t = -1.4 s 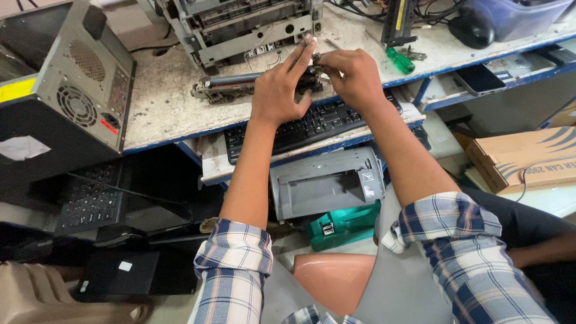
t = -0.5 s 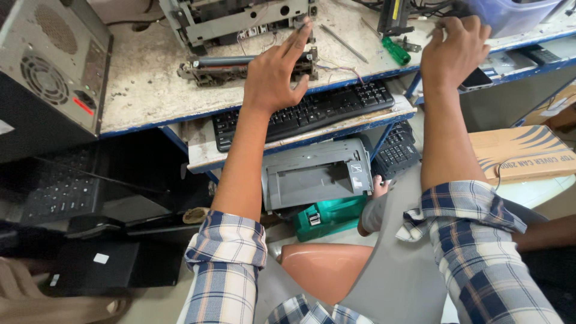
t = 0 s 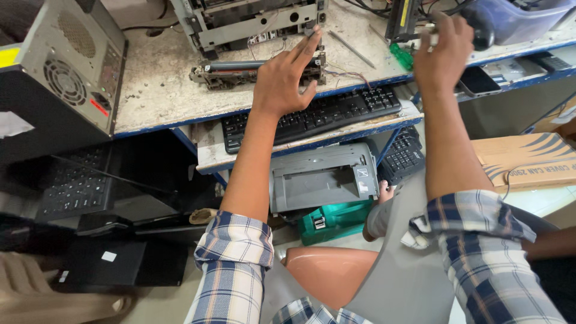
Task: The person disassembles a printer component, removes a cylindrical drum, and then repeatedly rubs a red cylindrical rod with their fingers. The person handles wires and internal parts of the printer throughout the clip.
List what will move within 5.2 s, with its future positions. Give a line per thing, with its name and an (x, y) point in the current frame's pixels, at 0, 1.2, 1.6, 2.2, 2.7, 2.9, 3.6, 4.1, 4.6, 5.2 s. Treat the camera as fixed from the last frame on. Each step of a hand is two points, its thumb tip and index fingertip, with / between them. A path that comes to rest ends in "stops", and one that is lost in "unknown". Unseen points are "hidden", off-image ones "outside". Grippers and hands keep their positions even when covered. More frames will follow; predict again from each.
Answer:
printer fuser assembly with wires: (257, 71) (262, 74) (261, 73) (269, 69) (288, 58) (293, 58) (287, 66) (297, 65) (277, 42) (263, 40)
small dark plastic bracket: hidden (402, 33) (440, 45) stops
left hand: (312, 83)/(318, 29) (314, 84)/(325, 37) (318, 83)/(318, 52) (303, 79)/(309, 56) (246, 73)/(205, 23) (249, 77)/(217, 32) (253, 85)/(235, 58) (262, 97)/(236, 69) (250, 88)/(221, 63) (223, 81)/(198, 61)
right hand: (425, 37)/(428, 21) (399, 26)/(399, 20) (458, 55)/(454, 44) (323, 86)/(330, 41) (342, 50)/(348, 45) (356, 36)/(357, 39) (347, 71)/(362, 67) (344, 75)/(362, 51) (333, 41)/(382, 13) (328, 42)/(332, 44)

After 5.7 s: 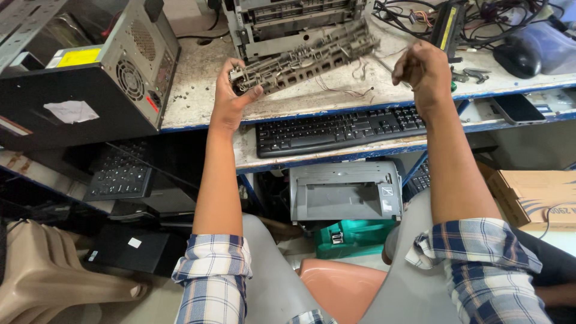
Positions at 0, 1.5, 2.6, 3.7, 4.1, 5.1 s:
printer fuser assembly with wires: (304, 60) (312, 65) (316, 73) (314, 78) stops
left hand: (263, 90)/(245, 70) (273, 86)/(256, 67) (324, 79)/(314, 55) (324, 81)/(314, 58) (336, 71)/(311, 57) (337, 72)/(314, 59)
right hand: (417, 48)/(411, 61) (366, 68)/(370, 66) (374, 82)/(383, 75) (393, 89)/(400, 84) (405, 53)/(390, 64) (365, 84)/(370, 82)

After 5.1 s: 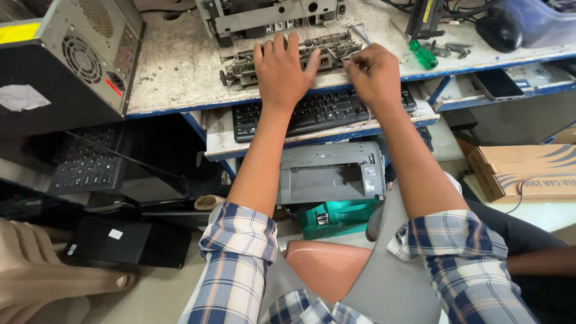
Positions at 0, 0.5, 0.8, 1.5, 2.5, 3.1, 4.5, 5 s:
right hand: (347, 64)/(352, 62) (348, 68)/(354, 62) (348, 66)/(351, 65) (354, 53)/(358, 51) (342, 69)/(356, 51) (355, 56)/(367, 46) (364, 33)/(369, 23) (368, 60)/(371, 55)

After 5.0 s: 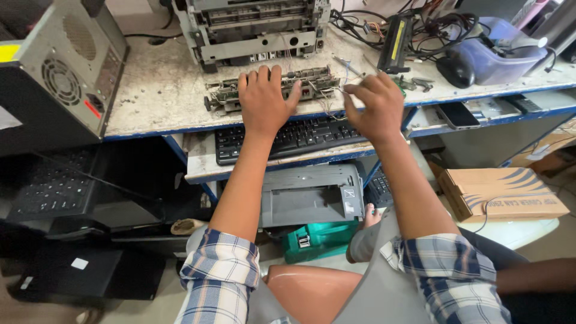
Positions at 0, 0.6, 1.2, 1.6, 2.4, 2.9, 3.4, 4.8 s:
right hand: (347, 92)/(349, 87) (334, 101)/(334, 99) (331, 108)/(324, 98) (314, 118)/(316, 111) (324, 112)/(336, 115) (322, 133)/(342, 131) (327, 127)/(337, 110) (357, 118)/(364, 113)

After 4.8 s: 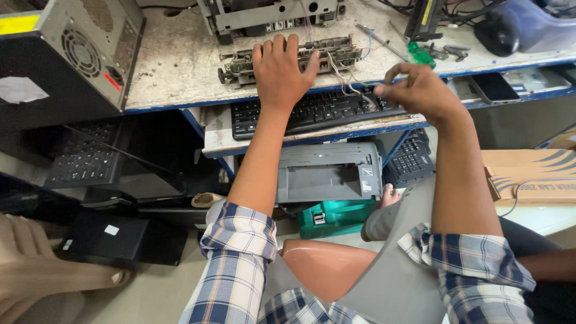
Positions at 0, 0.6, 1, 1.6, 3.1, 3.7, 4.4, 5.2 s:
left hand: (315, 53)/(292, 39) (317, 54)/(296, 41) (318, 52)/(296, 39) (319, 55)/(296, 41) (326, 65)/(301, 38) (325, 66)/(298, 38) (320, 60)/(297, 44) (322, 73)/(299, 31)
right hand: (377, 91)/(386, 87) (396, 79)/(386, 77) (345, 83)/(355, 74) (345, 65)/(348, 61) (339, 53)/(337, 51) (332, 50)/(328, 47) (325, 58)/(322, 55) (336, 62)/(337, 58)

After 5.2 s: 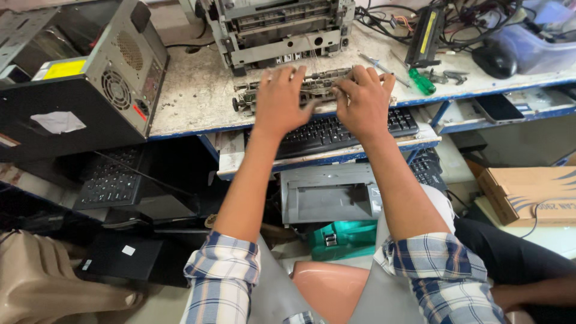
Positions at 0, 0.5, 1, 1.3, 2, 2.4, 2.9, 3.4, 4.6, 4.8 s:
left hand: (323, 100)/(301, 65) (281, 91)/(265, 70) (279, 107)/(266, 83) (277, 108)/(263, 83) (276, 111)/(265, 85) (277, 111)/(264, 86) (276, 112)/(264, 86) (279, 111)/(265, 86) (271, 108)/(260, 81) (272, 105)/(260, 82)
right hand: (335, 91)/(335, 87) (324, 102)/(325, 99) (313, 104)/(313, 93) (301, 93)/(303, 91) (287, 82)/(291, 84) (289, 85)/(293, 83) (288, 83)/(289, 85) (293, 88)/(289, 80) (277, 103)/(280, 93) (275, 107)/(276, 102)

